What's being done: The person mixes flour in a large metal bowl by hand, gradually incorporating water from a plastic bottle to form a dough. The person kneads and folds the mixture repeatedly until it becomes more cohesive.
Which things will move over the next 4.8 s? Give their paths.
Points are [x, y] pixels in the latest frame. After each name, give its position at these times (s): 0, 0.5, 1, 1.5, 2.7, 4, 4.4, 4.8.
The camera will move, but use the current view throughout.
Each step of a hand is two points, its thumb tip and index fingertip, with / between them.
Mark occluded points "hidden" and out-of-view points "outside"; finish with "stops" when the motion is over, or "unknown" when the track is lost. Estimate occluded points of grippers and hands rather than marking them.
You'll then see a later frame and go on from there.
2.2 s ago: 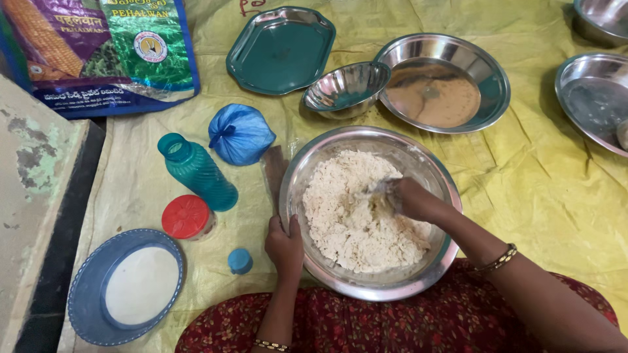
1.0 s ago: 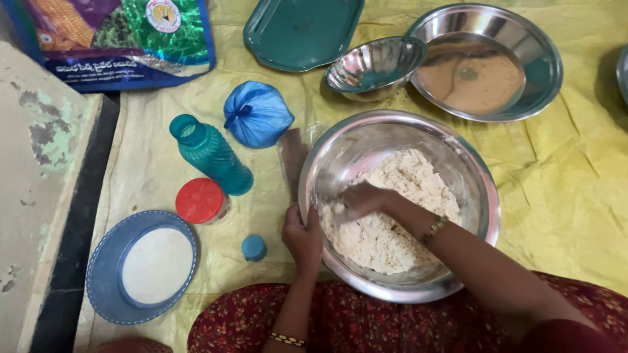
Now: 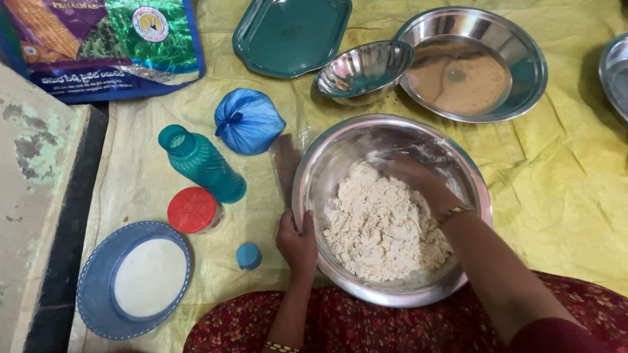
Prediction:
crumbly flour dough: [384, 223] [387, 223] [384, 223] [385, 219] [382, 213] [373, 209] stops
left hand: [309, 212]/[301, 211] [307, 212]/[299, 213] [308, 212]/[298, 212] [304, 212]/[300, 211] [308, 211]/[298, 208] [309, 211]/[299, 211] [298, 209]/[297, 204] [309, 214]/[285, 198]
right hand: [372, 163]/[372, 162] [344, 251]/[335, 226] [415, 221]/[431, 215] [308, 219]/[329, 207] [370, 188]/[374, 166] [375, 184]/[380, 164] [316, 204]/[316, 193] [388, 263]/[366, 253]

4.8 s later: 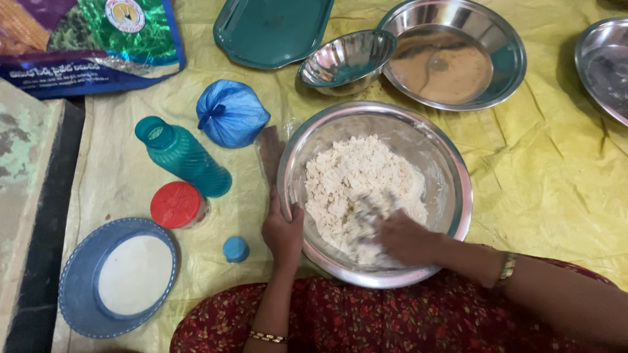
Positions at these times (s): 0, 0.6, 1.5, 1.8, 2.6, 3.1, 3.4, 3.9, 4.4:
large steel mixing bowl: [375, 194] [377, 194] [382, 198] [379, 195] [394, 201] [394, 207] [393, 202] [381, 199] [378, 198]
crumbly flour dough: [363, 198] [366, 197] [373, 194] [368, 189] [381, 194] [370, 193] [379, 197] [366, 196] [368, 198]
left hand: [297, 206]/[273, 191] [299, 209]/[272, 187] [301, 204]/[279, 189] [300, 204]/[277, 190] [291, 223]/[282, 213] [308, 227]/[295, 214] [300, 226]/[287, 215] [303, 213]/[281, 201] [299, 210]/[284, 198]
right hand: [377, 251]/[355, 242] [368, 187]/[378, 184] [403, 206]/[384, 189] [384, 190]/[394, 179] [402, 182]/[407, 174] [386, 198]/[386, 187] [398, 190]/[400, 182] [392, 145]/[388, 141] [320, 182]/[341, 167]

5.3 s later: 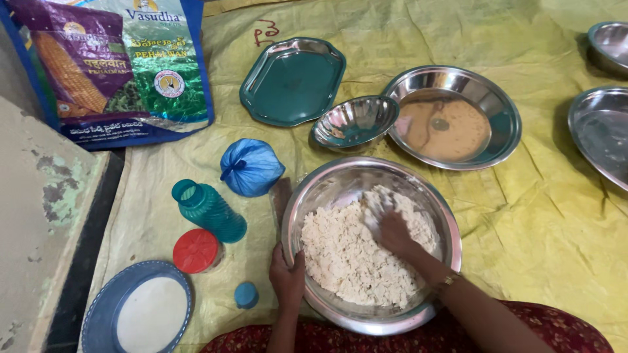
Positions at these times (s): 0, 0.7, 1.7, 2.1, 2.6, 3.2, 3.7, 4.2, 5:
left hand: [301, 252]/[285, 241] [294, 250]/[284, 242] [285, 253]/[277, 241] [390, 280]/[389, 252] [402, 283]/[407, 255] [349, 248]/[361, 230] [369, 246]/[369, 225] [347, 230]/[353, 217] [335, 240]/[364, 227]
right hand: [367, 223]/[369, 204] [363, 299]/[345, 279] [370, 255]/[379, 256] [359, 268]/[355, 252] [359, 276]/[353, 249] [375, 272]/[376, 269] [361, 279]/[364, 279] [372, 247]/[377, 234] [368, 252]/[382, 227]

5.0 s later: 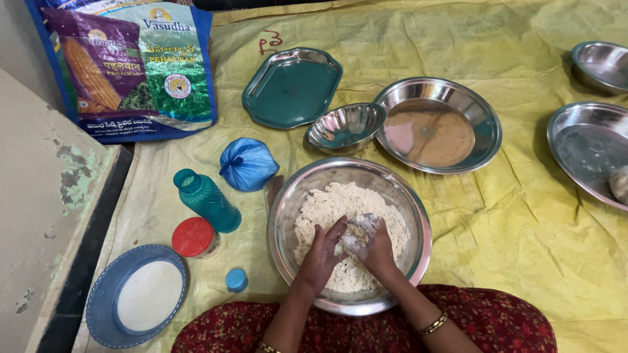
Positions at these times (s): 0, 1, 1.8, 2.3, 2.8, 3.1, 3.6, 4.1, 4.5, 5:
teal plastic water bottle: [208, 201] [208, 201] [211, 197] [256, 238] [260, 256] [263, 250] [264, 244] [250, 244] [266, 246] [286, 225]
left hand: [315, 225]/[344, 217] [229, 214]/[196, 216] [234, 199]/[190, 187] [272, 250]/[251, 210] [271, 269]/[279, 222] [272, 259]/[287, 218] [273, 251]/[286, 213] [263, 257]/[262, 210] [274, 252]/[284, 213] [295, 231]/[306, 193]
right hand: [349, 241]/[363, 219] [361, 240]/[358, 232] [362, 233]/[365, 224] [363, 219]/[355, 217] [355, 218]/[350, 217] [349, 219]/[344, 218] [347, 217]/[343, 217] [332, 186]/[324, 188] [356, 209]/[348, 210] [363, 192]/[356, 192]

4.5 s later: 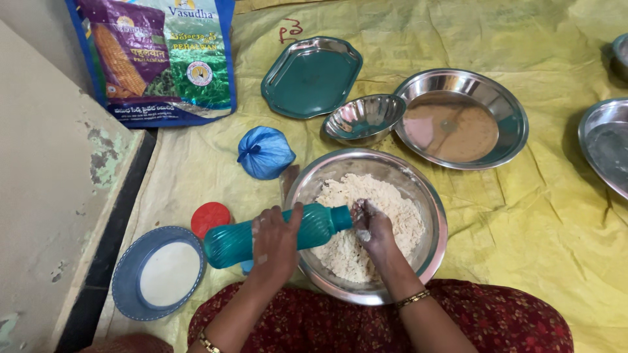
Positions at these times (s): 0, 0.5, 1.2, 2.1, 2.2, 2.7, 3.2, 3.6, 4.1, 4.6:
teal plastic water bottle: [278, 233] [298, 214] [294, 238] [283, 248] [278, 250] [292, 246] [297, 233] [251, 234] [245, 234] [221, 184]
left hand: [286, 240]/[296, 202] [307, 220]/[318, 183] [302, 252]/[310, 205] [294, 262]/[300, 213] [289, 261]/[292, 216] [300, 251]/[315, 217] [306, 249]/[312, 202] [270, 246]/[255, 200] [263, 242]/[239, 200] [243, 186]/[199, 167]
right hand: [369, 201]/[361, 202] [377, 185]/[370, 185] [419, 229]/[406, 231] [361, 260]/[363, 268] [379, 251]/[377, 255] [381, 220]/[370, 221] [385, 198]/[379, 198] [372, 182]/[365, 187] [369, 203]/[361, 199] [391, 212]/[395, 218]

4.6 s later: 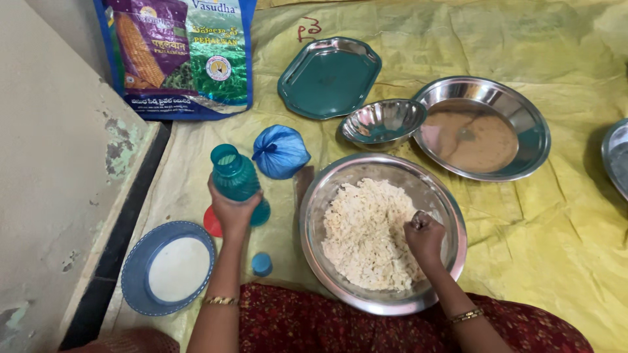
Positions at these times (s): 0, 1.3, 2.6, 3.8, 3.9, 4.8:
left hand: [261, 190]/[218, 168] [311, 222]/[302, 210] [312, 221]/[300, 210] [313, 222]/[299, 211] [314, 223]/[301, 210] [312, 226]/[303, 220]
right hand: [409, 223]/[413, 229] [362, 192]/[367, 188] [365, 203]/[374, 185] [357, 231]/[347, 215] [345, 217]/[335, 202] [400, 282]/[407, 238]

